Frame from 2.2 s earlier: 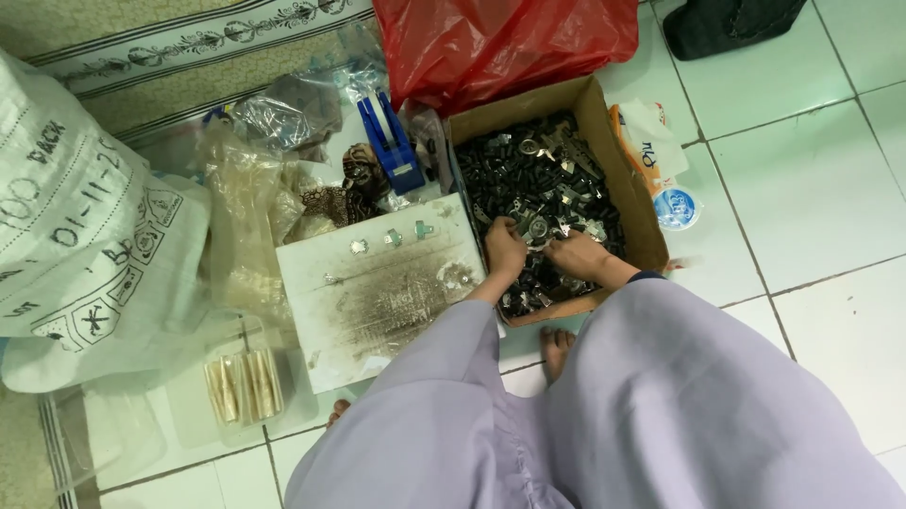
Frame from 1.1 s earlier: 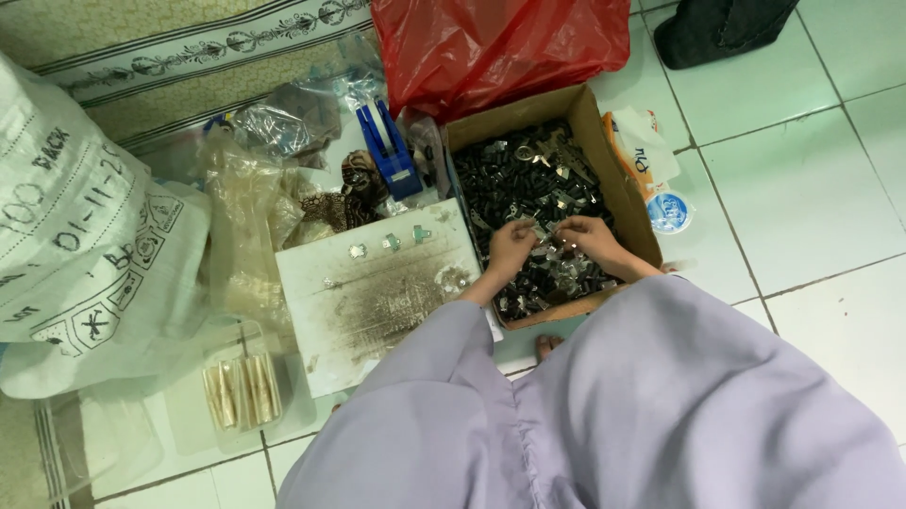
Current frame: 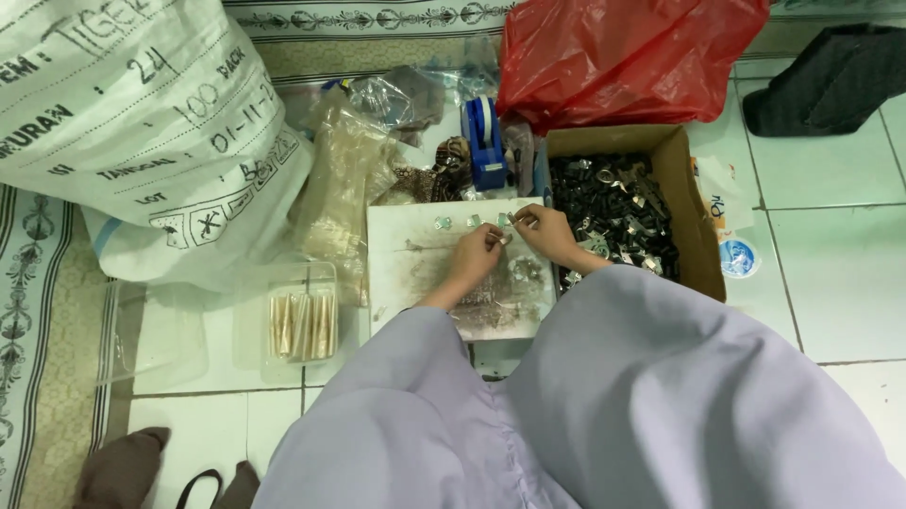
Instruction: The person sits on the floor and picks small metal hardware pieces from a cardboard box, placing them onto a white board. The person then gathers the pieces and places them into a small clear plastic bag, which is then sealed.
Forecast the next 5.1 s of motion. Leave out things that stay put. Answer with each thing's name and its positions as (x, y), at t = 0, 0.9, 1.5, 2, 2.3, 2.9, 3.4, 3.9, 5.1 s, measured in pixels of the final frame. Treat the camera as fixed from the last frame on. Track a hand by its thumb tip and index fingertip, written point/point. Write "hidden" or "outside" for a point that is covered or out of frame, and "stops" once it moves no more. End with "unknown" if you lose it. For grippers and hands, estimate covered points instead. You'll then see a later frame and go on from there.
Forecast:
left hand: (501, 246)/(504, 236) (506, 253)/(503, 247) (504, 253)/(501, 248) (533, 236)/(531, 228) (606, 249)/(605, 231) (584, 280)/(586, 260) (579, 286)/(582, 281) (582, 291)/(586, 280) (607, 259)/(601, 251)
right hand: (519, 223)/(515, 217) (516, 245)/(512, 238) (517, 251)/(512, 242) (560, 218)/(559, 208) (617, 230)/(625, 219) (618, 285)/(612, 275) (621, 294)/(616, 271) (628, 301)/(626, 285) (622, 263)/(619, 265)

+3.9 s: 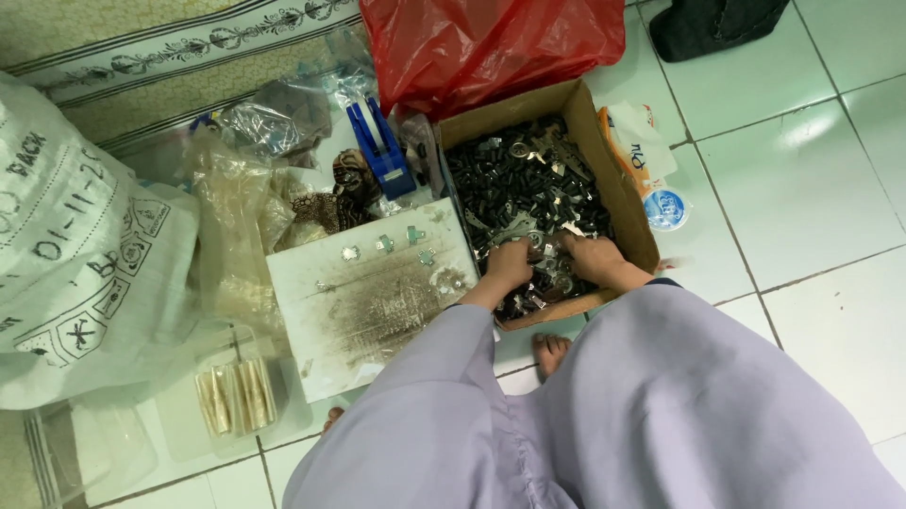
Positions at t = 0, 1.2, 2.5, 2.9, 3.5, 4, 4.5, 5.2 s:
small silver metal plate: hidden (544, 232) (436, 213) (407, 246) (396, 259) stops
left hand: (527, 266)/(529, 252) (538, 232)/(533, 223) (443, 216)/(446, 205) (406, 259)/(403, 252) (400, 261)/(392, 253) (406, 260)/(396, 256) (407, 258)/(394, 254) (537, 249)/(537, 238)
right hand: (575, 264)/(570, 247) (555, 232)/(554, 233) (506, 215)/(506, 205) (433, 236)/(428, 229) (419, 257)/(415, 248) (413, 260)/(414, 251) (416, 251)/(419, 243) (549, 262)/(542, 246)

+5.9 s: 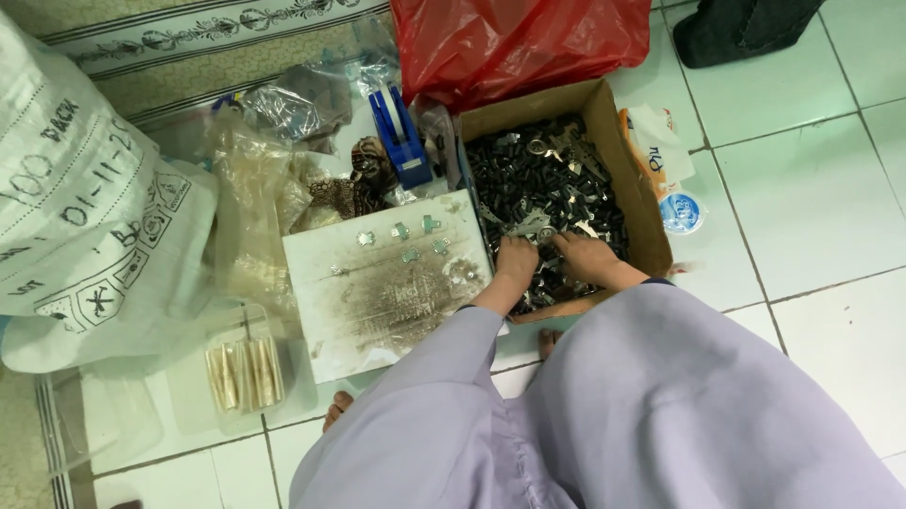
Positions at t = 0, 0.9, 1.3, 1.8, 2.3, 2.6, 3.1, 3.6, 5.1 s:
small silver metal plate: hidden (547, 232) (551, 229) (526, 205) (407, 220) (367, 248) (368, 257) stops
left hand: (524, 261)/(527, 250) (549, 233)/(545, 229) (551, 228)/(545, 225) (529, 209)/(522, 199) (408, 218)/(408, 215) (368, 256)/(366, 255) (365, 256)/(364, 258) (380, 265)/(369, 256) (375, 261)/(365, 255)
right hand: (568, 267)/(554, 240) (563, 261)/(561, 253) (551, 234)/(550, 232) (529, 209)/(526, 210) (418, 225)/(416, 221) (404, 240)/(404, 235) (400, 246)/(399, 241) (396, 250)/(393, 238) (389, 260)/(379, 249)

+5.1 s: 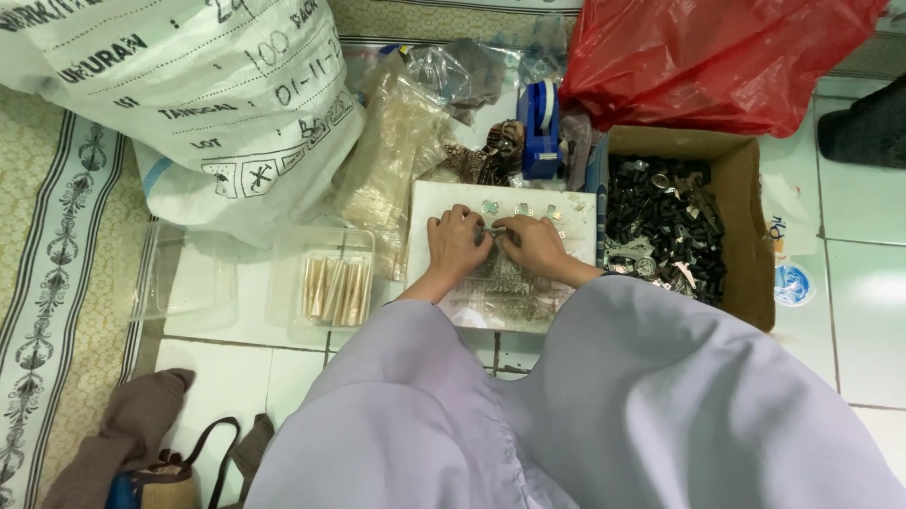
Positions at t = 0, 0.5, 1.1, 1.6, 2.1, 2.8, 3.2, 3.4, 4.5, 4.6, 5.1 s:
small silver metal plate: hidden hidden hidden hidden hidden (654, 275) (673, 274) (675, 275) (660, 272) (660, 272) (653, 268)
left hand: (488, 234)/(479, 226) (602, 239)/(601, 219) (628, 296)/(617, 258) (612, 302)/(606, 281) (612, 285)/(609, 268) (657, 282)/(648, 270) (638, 257)/(630, 254) (643, 266)/(637, 258) (658, 276)/(645, 267) (654, 276)/(644, 266) (647, 266)/(646, 253)
right hand: (502, 238)/(494, 225) (635, 204)/(639, 189) (651, 303)/(655, 268) (648, 313)/(649, 285) (645, 312)/(650, 300) (660, 283)/(657, 289) (675, 268)/(668, 267) (683, 269)/(678, 265) (674, 267)/(670, 264) stops

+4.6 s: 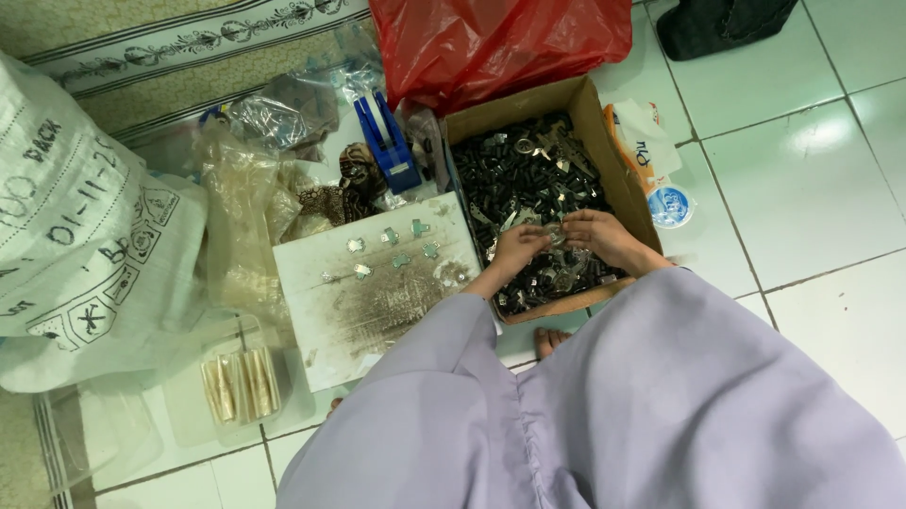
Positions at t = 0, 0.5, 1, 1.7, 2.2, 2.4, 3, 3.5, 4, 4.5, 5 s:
small silver metal plate: (553, 232) (547, 230) (550, 227) (551, 228) (539, 226) (536, 220) (517, 222) (435, 266) (441, 272) stops
left hand: (551, 237)/(543, 229) (541, 230)/(538, 217) (549, 222)/(549, 225) (555, 232)/(552, 232) (543, 231)/(539, 228) (538, 224)/(534, 220) (522, 227)/(517, 221) (436, 270)/(435, 262) (444, 279)/(445, 273) stops
right hand: (561, 225)/(560, 220) (563, 230)/(567, 217) (554, 223)/(555, 221) (558, 225)/(555, 217) (561, 228)/(564, 221) (568, 250)/(567, 240) (533, 262)/(533, 254) (491, 236)/(493, 225) (459, 265)/(448, 245) (452, 261)/(447, 252) (454, 267)/(449, 256)

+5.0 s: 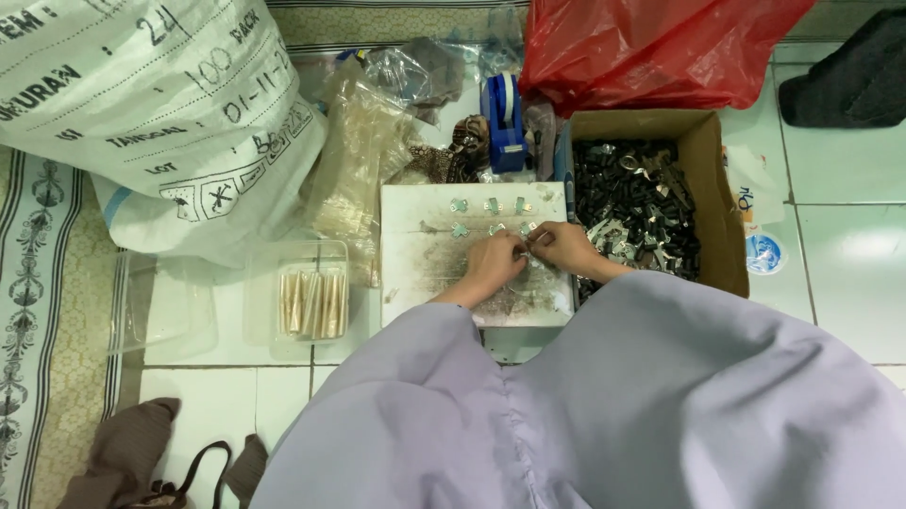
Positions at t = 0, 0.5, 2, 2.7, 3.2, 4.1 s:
left hand: (525, 260)/(521, 252) (525, 259)/(522, 243) (522, 228)/(518, 219) (596, 299)/(598, 282) (573, 274)/(584, 248) (595, 268)/(592, 250)
right hand: (533, 251)/(530, 240) (534, 255)/(530, 244) (550, 224)/(540, 213) (659, 281)/(662, 264) (627, 307)/(635, 276) (642, 291)/(638, 273)

